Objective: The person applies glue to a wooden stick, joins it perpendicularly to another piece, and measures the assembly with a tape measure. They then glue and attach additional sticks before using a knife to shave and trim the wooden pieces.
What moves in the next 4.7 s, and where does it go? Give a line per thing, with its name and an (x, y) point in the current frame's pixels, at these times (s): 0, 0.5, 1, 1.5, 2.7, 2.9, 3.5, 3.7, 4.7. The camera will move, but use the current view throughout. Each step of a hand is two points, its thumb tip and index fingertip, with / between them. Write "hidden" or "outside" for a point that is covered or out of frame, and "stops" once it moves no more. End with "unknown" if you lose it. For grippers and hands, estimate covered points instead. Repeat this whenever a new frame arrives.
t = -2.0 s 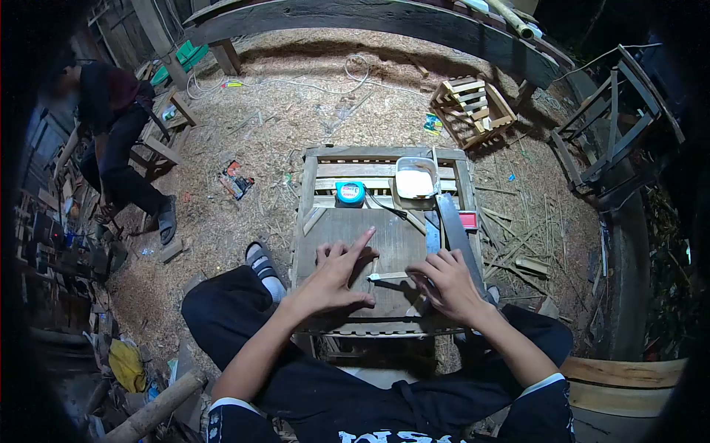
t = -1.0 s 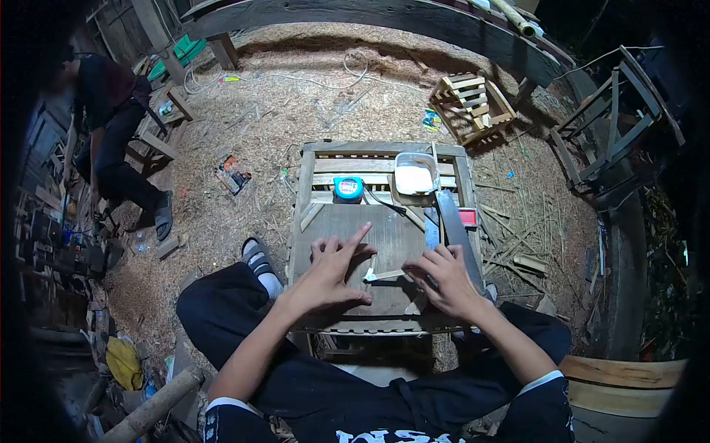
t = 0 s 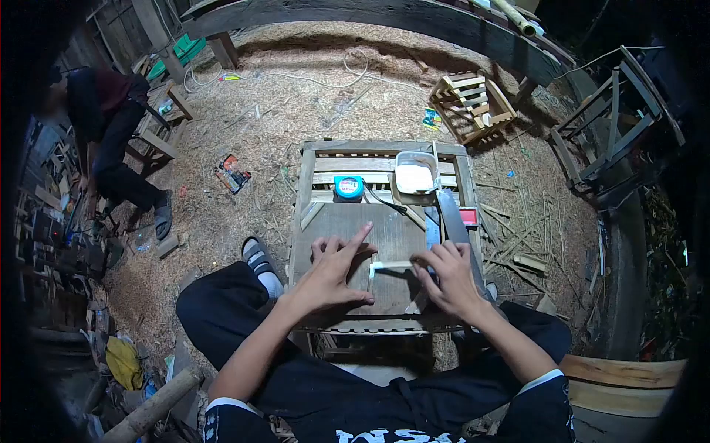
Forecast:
thin glue applicator stick: (395, 265) (394, 265) (398, 257) (395, 259) (403, 251) (395, 260) (398, 253) (396, 256) (396, 259)

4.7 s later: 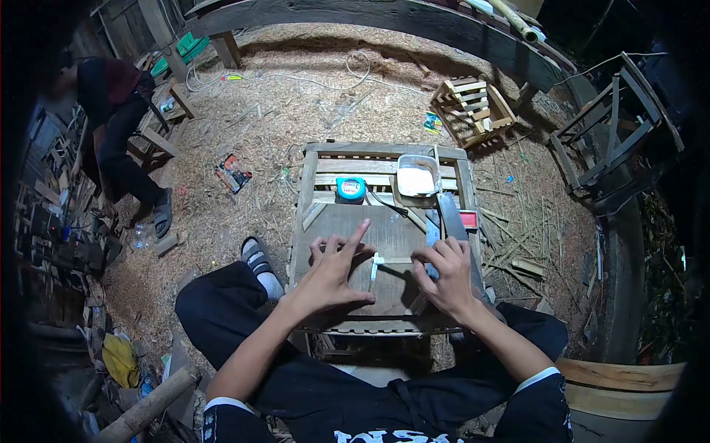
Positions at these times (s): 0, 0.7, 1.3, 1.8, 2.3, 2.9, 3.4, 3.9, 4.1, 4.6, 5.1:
short flat wooden stick: (373, 275) (374, 274) (373, 273) (369, 266) stops
left hand: (373, 299)/(364, 218) (373, 299)/(365, 220) (373, 297)/(368, 221) (370, 291)/(363, 214) (368, 288)/(356, 211) (372, 286)/(367, 218) (373, 290)/(366, 219) (374, 289)/(361, 210) (376, 289)/(357, 207) (375, 287)/(357, 208) (372, 284)/(363, 211)

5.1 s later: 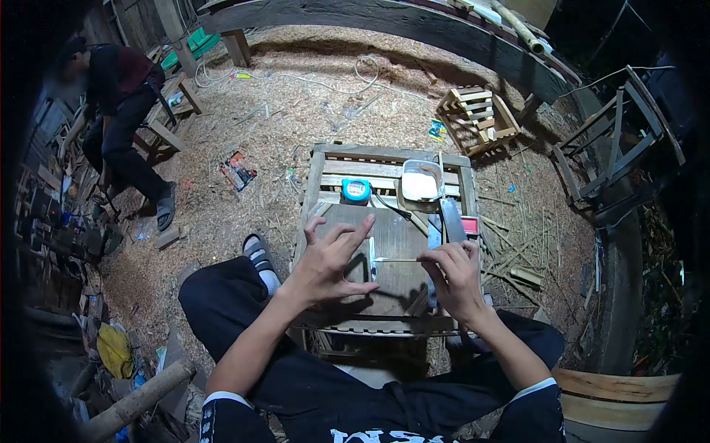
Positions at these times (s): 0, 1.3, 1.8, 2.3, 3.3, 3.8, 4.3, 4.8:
thin glue applicator stick: (398, 260) (397, 274) (397, 276) (401, 275) (406, 261) (395, 278) (393, 283) (393, 284)
left hand: (374, 283)/(369, 210) (376, 284)/(369, 210) (379, 287)/(373, 214) (381, 288)/(374, 218) (381, 297)/(381, 228) (373, 298)/(373, 229) stops
right hand: (424, 264)/(423, 255) (420, 272)/(418, 266) (421, 276)/(418, 267) (424, 275)/(421, 266) (429, 259)/(429, 253) (417, 281)/(412, 271) (416, 291)/(406, 278) (413, 292)/(406, 278)

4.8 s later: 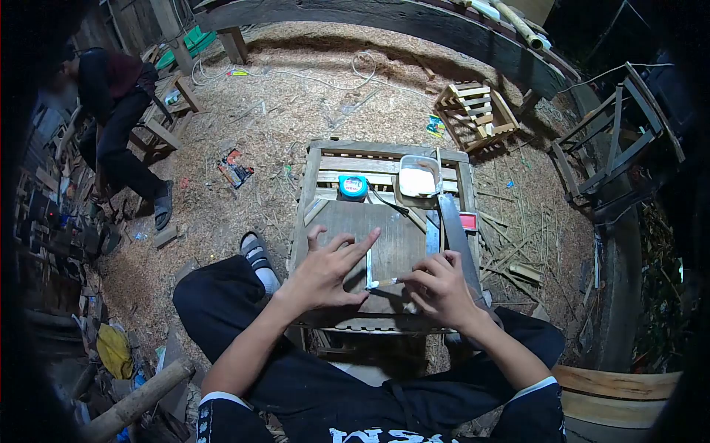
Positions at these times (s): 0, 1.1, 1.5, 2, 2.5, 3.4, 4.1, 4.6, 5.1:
thin glue applicator stick: (390, 281) (391, 281) (391, 286) (393, 279) (392, 286) (391, 271) (391, 267) stops
right hand: (411, 289)/(404, 275) (411, 289)/(406, 275) (412, 293)/(406, 278) (412, 290)/(409, 273) (412, 292)/(406, 277) (411, 275)/(406, 263) (410, 274)/(406, 262) (412, 272)/(407, 258) (411, 271)/(405, 256)

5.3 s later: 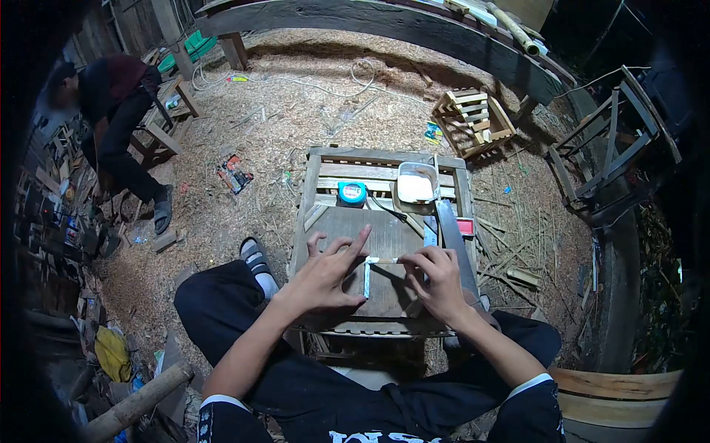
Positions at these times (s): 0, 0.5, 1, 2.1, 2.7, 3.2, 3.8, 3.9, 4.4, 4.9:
thin glue applicator stick: (390, 260) (391, 258) (388, 260) (417, 227) (419, 203) stops
short flat wooden stick: (367, 279) (367, 277) (367, 278) (375, 258) (382, 254) (387, 260) (411, 276) (413, 277) (414, 284) (403, 278)
left hand: (361, 298)/(363, 224) (362, 297)/(360, 220) (360, 295)/(355, 217) (371, 284)/(361, 209) (375, 280)/(370, 205) (380, 287)/(375, 209) (400, 302)/(387, 222) (402, 301)/(389, 223) (403, 308)/(401, 235) (393, 304)/(392, 233)
right hand: (409, 272)/(404, 259) (410, 268)/(408, 256) (408, 272)/(404, 259) (431, 243)/(433, 228) (427, 207)/(434, 186) (428, 228)/(426, 202) (421, 287)/(414, 274) (423, 284)/(416, 275) (418, 287)/(412, 282) (405, 280)/(407, 275)

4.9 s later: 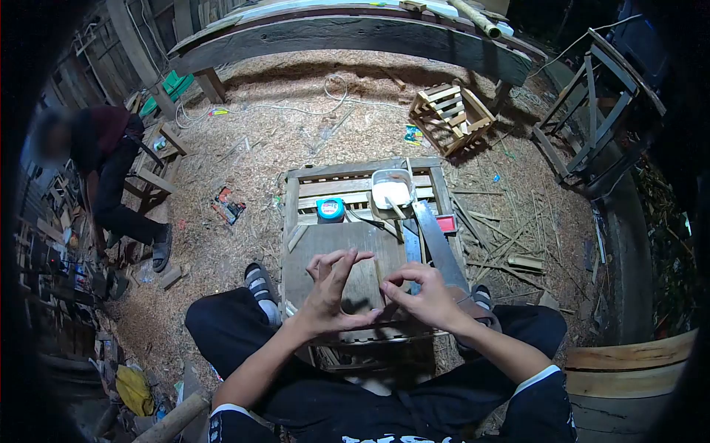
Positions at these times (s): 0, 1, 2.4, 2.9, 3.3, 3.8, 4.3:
short flat wooden stick: (379, 284) (351, 294) (343, 291) stops
left hand: (376, 310)/(355, 243) (349, 321)/(323, 256) (341, 312)/(331, 248) stops
right hand: (383, 286)/(386, 281) (363, 316)/(355, 266) (353, 309)/(349, 265) stops

